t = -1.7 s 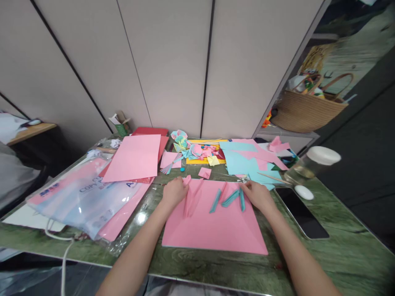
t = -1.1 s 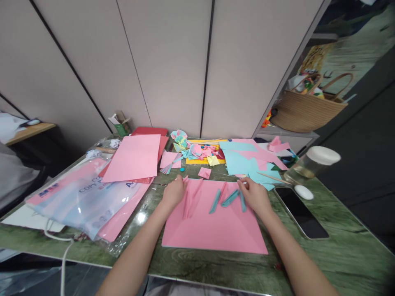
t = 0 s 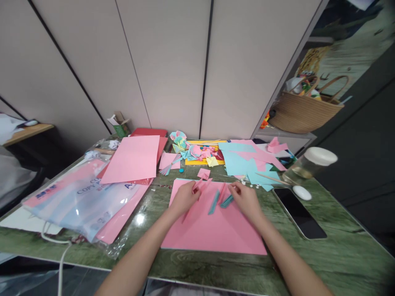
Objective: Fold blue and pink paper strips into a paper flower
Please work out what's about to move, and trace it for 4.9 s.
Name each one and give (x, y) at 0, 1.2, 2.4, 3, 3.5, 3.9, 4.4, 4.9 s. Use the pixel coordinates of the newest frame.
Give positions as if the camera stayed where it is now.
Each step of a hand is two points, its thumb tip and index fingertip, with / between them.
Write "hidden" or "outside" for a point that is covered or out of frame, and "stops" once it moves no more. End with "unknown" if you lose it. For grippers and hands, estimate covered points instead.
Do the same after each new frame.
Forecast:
bunch of folded pink paper strips: (191, 202) (216, 199) (211, 206) (211, 205) (210, 205) (182, 180) (179, 178) (191, 184)
left hand: (196, 191)/(195, 194) (212, 196)/(213, 205) (214, 205)/(217, 208) (217, 202)/(217, 209) (217, 203)/(219, 212) (187, 175)/(187, 178) (184, 175)/(184, 176) (195, 182)/(196, 185)
right hand: (233, 186)/(233, 190) (233, 187)/(228, 191) (217, 196)/(214, 185) (219, 195)/(212, 189) (218, 196)/(218, 201) (209, 206)/(204, 202) (194, 247)/(187, 230) (209, 223)/(199, 219)

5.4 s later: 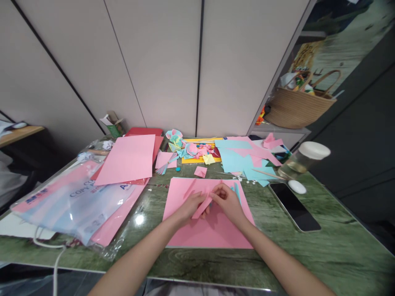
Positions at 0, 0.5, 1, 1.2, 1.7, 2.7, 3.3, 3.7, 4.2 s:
bunch of folded pink paper strips: (203, 204) (205, 205) (205, 203) (205, 203) (205, 206) (208, 201) (209, 201) (209, 208) (209, 196)
right hand: (212, 194)/(214, 193) (213, 194)/(213, 192) (214, 193)/(208, 186) (212, 195)/(209, 183) (211, 198)/(208, 195) (213, 191)/(209, 193) (212, 192)/(209, 195) (213, 206)/(211, 206) (217, 193)/(213, 188)

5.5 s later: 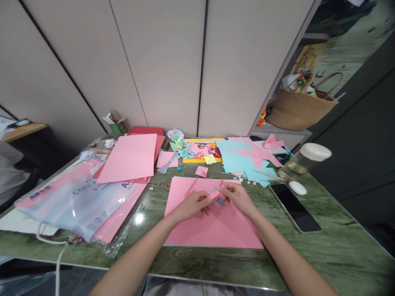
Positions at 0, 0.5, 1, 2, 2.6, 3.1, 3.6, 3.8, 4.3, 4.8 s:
bunch of folded pink paper strips: (212, 196) (199, 194) (198, 192) (203, 194) (209, 200) (208, 201) (211, 197) (210, 199) (210, 198) (208, 196)
left hand: (212, 200)/(212, 206) (205, 190)/(202, 195) (201, 187)/(200, 192) (211, 200)/(209, 199) (213, 207)/(217, 209) (211, 213)/(215, 212) (211, 204)/(214, 208) (213, 204)/(215, 207) (215, 205)/(217, 208) (211, 200)/(210, 204)
right hand: (219, 189)/(223, 198) (231, 182)/(229, 184) (219, 195)/(215, 194) (217, 198)/(208, 192) (215, 198)/(216, 198) (213, 201)/(218, 198) (215, 200)/(216, 192) (214, 199)/(215, 190) (215, 199)/(214, 191) (226, 190)/(221, 183)

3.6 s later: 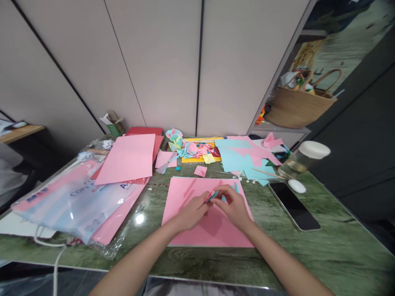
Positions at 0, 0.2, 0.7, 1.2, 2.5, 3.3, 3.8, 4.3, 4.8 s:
bunch of folded pink paper strips: (209, 197) (209, 199) (208, 198) (206, 196) (209, 201) (208, 200) (202, 197) stops
folded blue paper strip: (213, 197) (213, 196) (213, 196) (211, 193) (214, 198) (214, 198) (207, 196) (206, 206) (206, 200)
folded blue paper strip: (236, 188) (236, 188) (236, 188) hidden (237, 196) (233, 196) (233, 197) (238, 193) (237, 189)
left hand: (210, 204)/(212, 208) (212, 204)/(214, 207) (213, 205)/(216, 207) (210, 200)/(209, 204) (208, 206)/(210, 202) (208, 205)/(209, 202) (209, 202)/(205, 200) (206, 199)/(205, 199) (207, 203)/(203, 203)
right hand: (213, 200)/(214, 191) (213, 199)/(213, 190) (213, 199)/(212, 191) (225, 189)/(220, 183) (236, 191)/(243, 197) (239, 186)/(246, 192) (232, 192)/(238, 197) (240, 189)/(238, 184) (236, 184)/(236, 181)

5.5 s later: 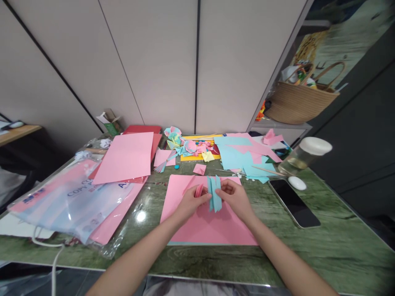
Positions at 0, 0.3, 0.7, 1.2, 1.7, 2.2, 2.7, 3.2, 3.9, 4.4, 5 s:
folded blue paper strip: (210, 193) (211, 193) (210, 193) (209, 193) (207, 196) (210, 199) (210, 200) (200, 194) (203, 189) (198, 187) (197, 189)
folded blue paper strip: (219, 198) (219, 198) (219, 198) (219, 198) (219, 198) (219, 198) (218, 199) (217, 199) (213, 202) (207, 195) (207, 194)
folded blue paper strip: (217, 194) (215, 194) (215, 194) (213, 195) (208, 195) (212, 198) (211, 199) (201, 193) (204, 189) (199, 187) (199, 189)
folded blue paper strip: hidden hidden hidden hidden hidden (229, 183) (229, 183) (229, 183) (229, 183) (233, 189) (216, 193)
left hand: (212, 195)/(209, 195) (213, 197)/(212, 197) (213, 195)/(212, 197) (212, 198)/(211, 195) (212, 195)/(213, 195) (214, 203)/(214, 205) (215, 205)/(215, 206) (205, 190)/(204, 194) (215, 198)/(212, 194) (208, 192)/(203, 190) (209, 192)/(206, 192)
right hand: (217, 190)/(220, 190) (215, 192)/(218, 192) (214, 192)/(217, 192) (213, 194)/(214, 194) (228, 186)/(228, 183) (215, 190)/(211, 192) (214, 192)/(214, 195) (223, 189)/(229, 192) (215, 192)/(217, 199) (231, 185)/(236, 188) (217, 190)/(220, 195)

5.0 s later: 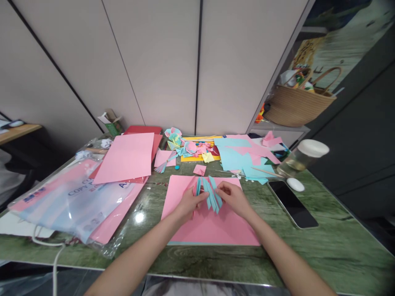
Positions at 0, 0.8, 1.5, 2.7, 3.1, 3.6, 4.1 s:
folded blue paper strip: (216, 193) (223, 188) (211, 194) (224, 194) (212, 195) stops
right hand: (217, 191)/(220, 196) (222, 192)/(225, 193) (213, 192)/(216, 199) (226, 190)/(229, 192) (215, 191)/(218, 198) stops

